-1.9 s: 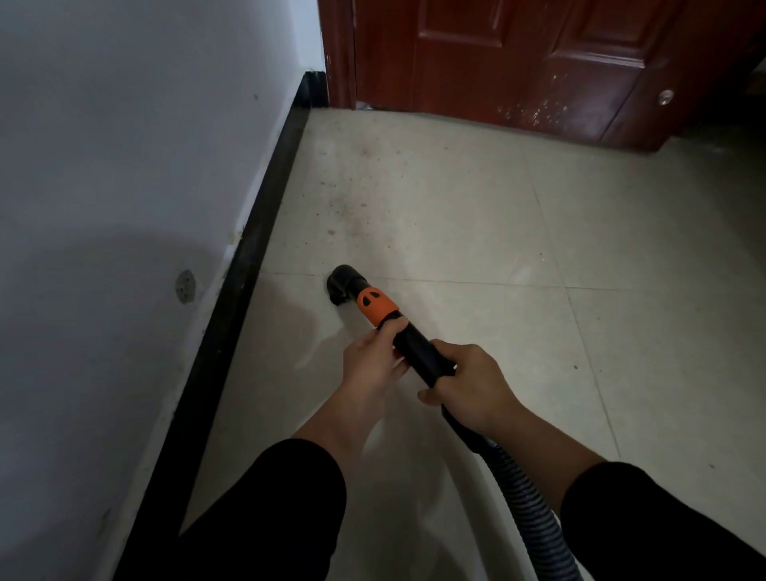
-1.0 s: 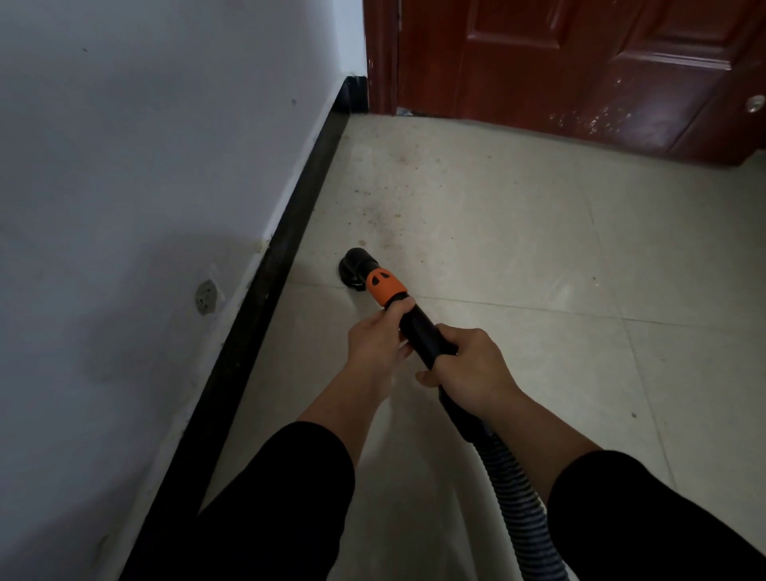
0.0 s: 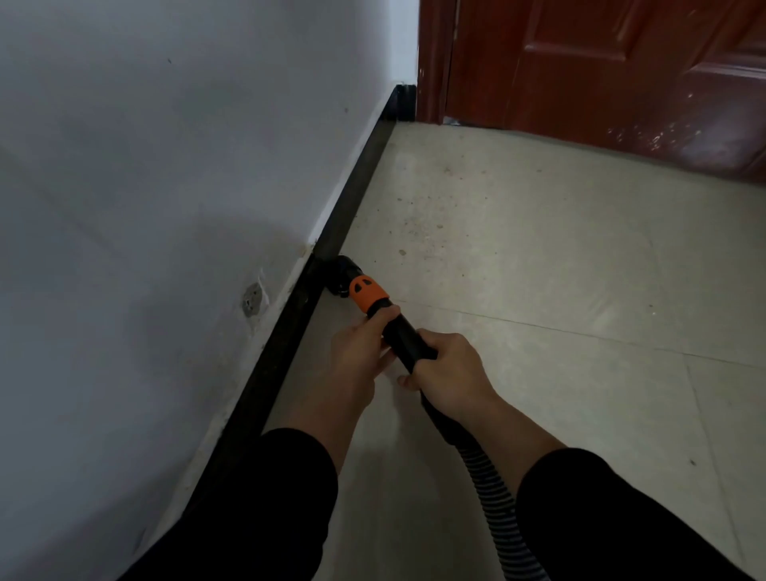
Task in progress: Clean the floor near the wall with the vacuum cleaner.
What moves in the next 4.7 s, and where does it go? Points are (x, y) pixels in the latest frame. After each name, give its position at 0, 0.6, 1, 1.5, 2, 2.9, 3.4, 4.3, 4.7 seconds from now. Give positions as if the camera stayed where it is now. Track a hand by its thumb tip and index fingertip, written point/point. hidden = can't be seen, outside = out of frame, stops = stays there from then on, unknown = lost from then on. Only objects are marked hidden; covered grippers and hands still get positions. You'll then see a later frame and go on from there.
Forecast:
black and orange vacuum wand with brush nozzle and hose: (407, 343) (407, 318) (416, 314) (439, 322) (480, 334) (542, 377) (590, 407) (657, 348) (627, 308)
left hand: (396, 306)/(392, 312) (401, 287)/(398, 290) (409, 285)/(408, 290) (433, 293)/(431, 298) (472, 305)/(469, 308) (538, 343)/(530, 346) (583, 371)/(571, 372) (648, 316)/(634, 324) (623, 278)/(614, 286)
right hand: (405, 376)/(397, 355) (405, 337)/(403, 321) (419, 333)/(413, 315) (443, 341)/(439, 325) (482, 356)/(478, 339) (551, 413)/(540, 392) (598, 447)/(584, 420) (669, 389)/(652, 359) (631, 345)/(621, 321)

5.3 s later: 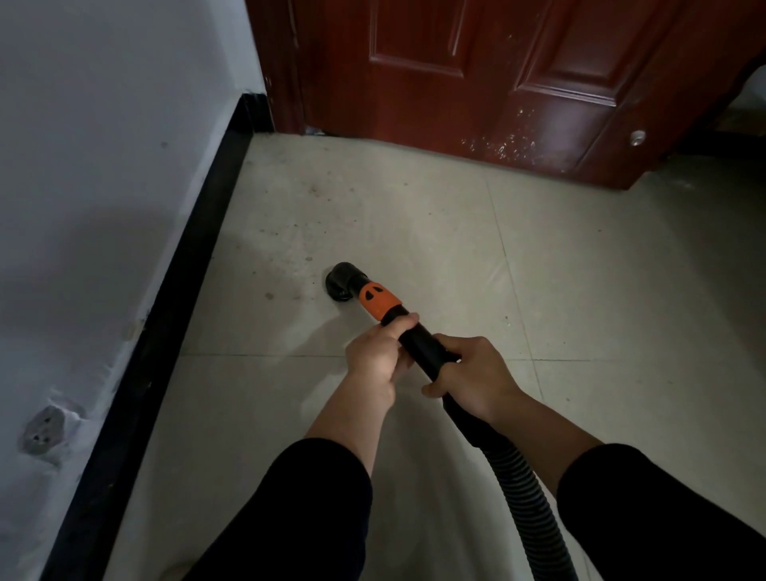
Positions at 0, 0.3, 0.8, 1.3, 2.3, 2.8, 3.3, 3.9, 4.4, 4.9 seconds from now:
black and orange vacuum wand with brush nozzle and hose: (424, 349) (422, 361) (383, 352) (350, 350) (287, 334) (270, 321) (274, 318) (304, 317) (337, 325) (378, 326)
left hand: (420, 317)/(411, 324) (417, 327)/(406, 333) (377, 321)/(367, 328) (345, 317)/(336, 326) (282, 303)/(276, 311) (263, 294)/(258, 300) (266, 289)/(262, 297) (294, 289)/(289, 296) (328, 294)/(323, 302) (370, 295)/(362, 304)
right hand: (432, 390)/(417, 362) (433, 400)/(412, 371) (393, 394)/(375, 365) (358, 392)/(338, 361) (286, 367)/(275, 342) (266, 351)/(264, 326) (274, 346)/(270, 326) (308, 348)/(298, 323) (343, 354)/(332, 336) (384, 356)/(376, 339)

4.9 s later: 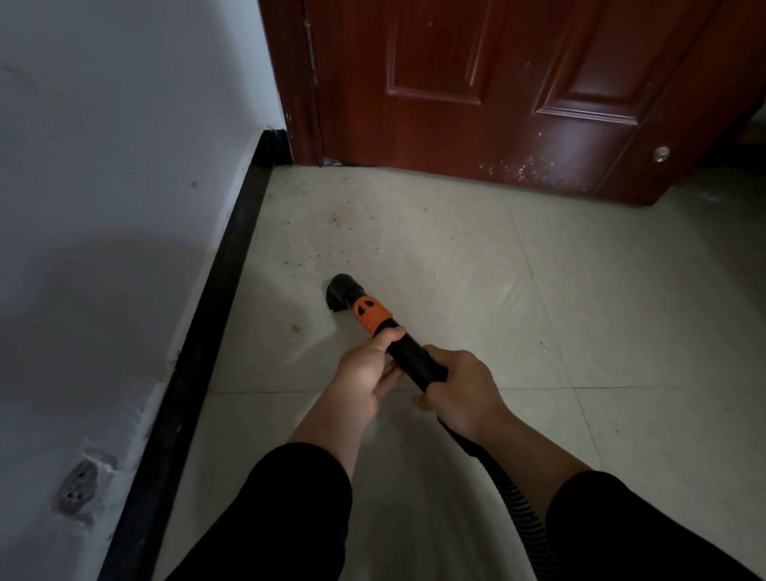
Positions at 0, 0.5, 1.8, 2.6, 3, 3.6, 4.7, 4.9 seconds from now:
black and orange vacuum wand with brush nozzle and hose: (415, 361) (440, 360) (409, 338) (397, 306) (359, 297) (334, 292) (379, 287) (395, 289)
left hand: (404, 328)/(396, 338) (431, 326)/(420, 336) (403, 311)/(392, 318) (386, 281)/(379, 288) (351, 273)/(343, 282) (322, 268)/(318, 275) (367, 262)/(363, 270) (385, 265)/(378, 273)
right hand: (424, 393)/(414, 375) (450, 396)/(439, 376) (419, 373)/(406, 350) (401, 337)/(388, 312) (362, 329)/(353, 308) (338, 317)/(325, 299) (380, 316)/(373, 295) (396, 319)/(388, 299)

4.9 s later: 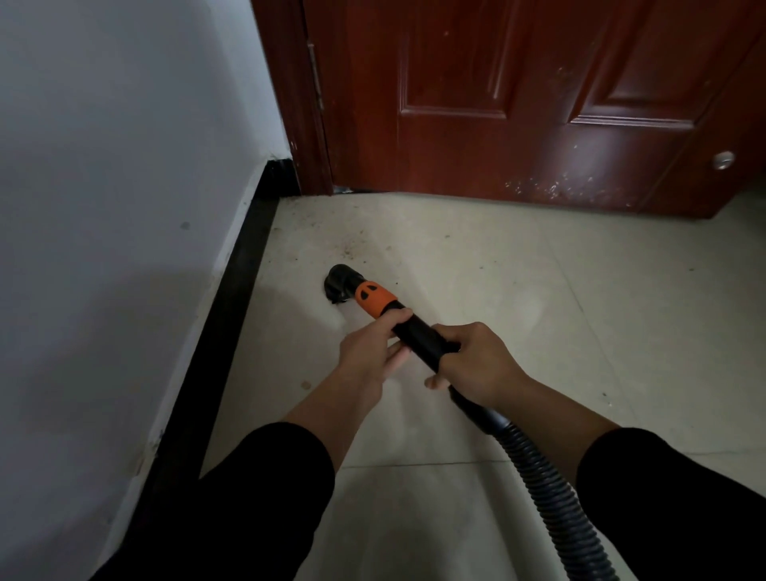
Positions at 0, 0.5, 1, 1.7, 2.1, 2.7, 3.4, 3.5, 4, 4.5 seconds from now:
black and orange vacuum wand with brush nozzle and hose: (425, 341) (478, 347) (503, 342) (506, 332) (520, 328) (469, 297) (446, 265) (440, 263) (426, 262) (445, 279)
left hand: (411, 312)/(403, 321) (465, 317)/(455, 328) (489, 312)/(480, 323) (494, 305)/(486, 311) (510, 300)/(498, 311) (462, 272)/(455, 283) (441, 241)/(434, 249) (435, 239)/(428, 246) (420, 237)/(412, 245) (437, 253)/(429, 262)
right hand: (430, 382)/(418, 355) (485, 392)/(469, 359) (511, 384)/(496, 353) (514, 366)/(505, 342) (531, 361)/(515, 336) (473, 327)/(461, 307) (445, 293)/(437, 275) (439, 291)/(432, 273) (423, 291)/(417, 272) (444, 312)/(434, 290)

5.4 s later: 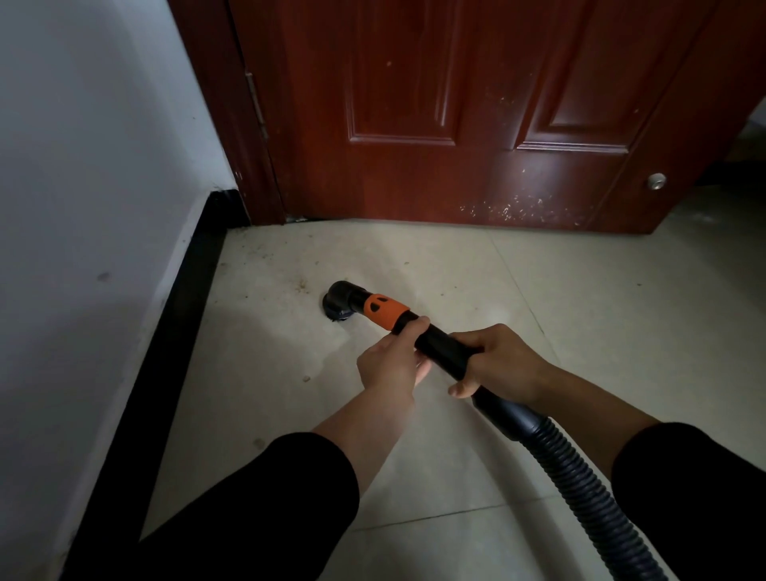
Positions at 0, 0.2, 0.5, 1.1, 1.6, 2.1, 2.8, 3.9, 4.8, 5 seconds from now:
black and orange vacuum wand with brush nozzle and hose: (444, 351) (435, 350) (411, 350) (364, 349) (318, 357) (292, 360) (282, 357) (348, 352) (357, 328) (354, 323)
left hand: (429, 322)/(423, 335) (421, 319)/(415, 333) (397, 321)/(389, 333) (349, 320)/(340, 327) (303, 330)/(295, 336) (277, 331)/(274, 337) (267, 331)/(266, 330) (335, 326)/(330, 327) (346, 303)/(339, 305) (344, 299)/(338, 301)
right hand: (453, 394)/(432, 359) (443, 392)/(423, 358) (417, 392)/(400, 358) (371, 387)/(351, 357) (323, 395)/(304, 367) (303, 392)/(285, 372) (293, 385)/(286, 369) (355, 385)/(346, 359) (357, 357)/(350, 328) (354, 351)/(348, 322)

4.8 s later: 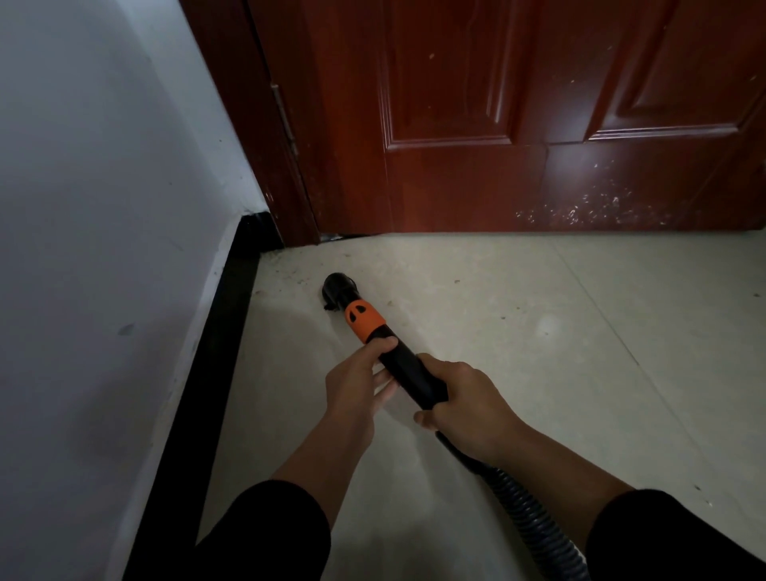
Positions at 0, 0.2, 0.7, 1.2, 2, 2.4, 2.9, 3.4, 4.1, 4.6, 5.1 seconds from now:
black and orange vacuum wand with brush nozzle and hose: (412, 374) (408, 367) (422, 350) (433, 314) (417, 293) (401, 285) (390, 295) (394, 311) (357, 320) (341, 323) (324, 318)
left hand: (397, 343)/(389, 344) (393, 338)/(386, 339) (407, 319)/(403, 319) (421, 282)/(413, 293) (407, 267)/(399, 274) (390, 259)/(384, 269) (375, 268)/(370, 275) (378, 284)/(373, 291) (343, 293)/(338, 301) (325, 294)/(319, 301) (310, 293)/(311, 296)
right hand: (415, 413)/(404, 375) (411, 404)/(400, 367) (428, 385)/(416, 352) (448, 344)/(446, 323) (424, 317)/(419, 289) (407, 311)/(401, 283) (399, 321)/(392, 302) (406, 339)/(395, 318) (371, 345)/(361, 325) (352, 345)/(343, 328) (338, 340)/(324, 294)

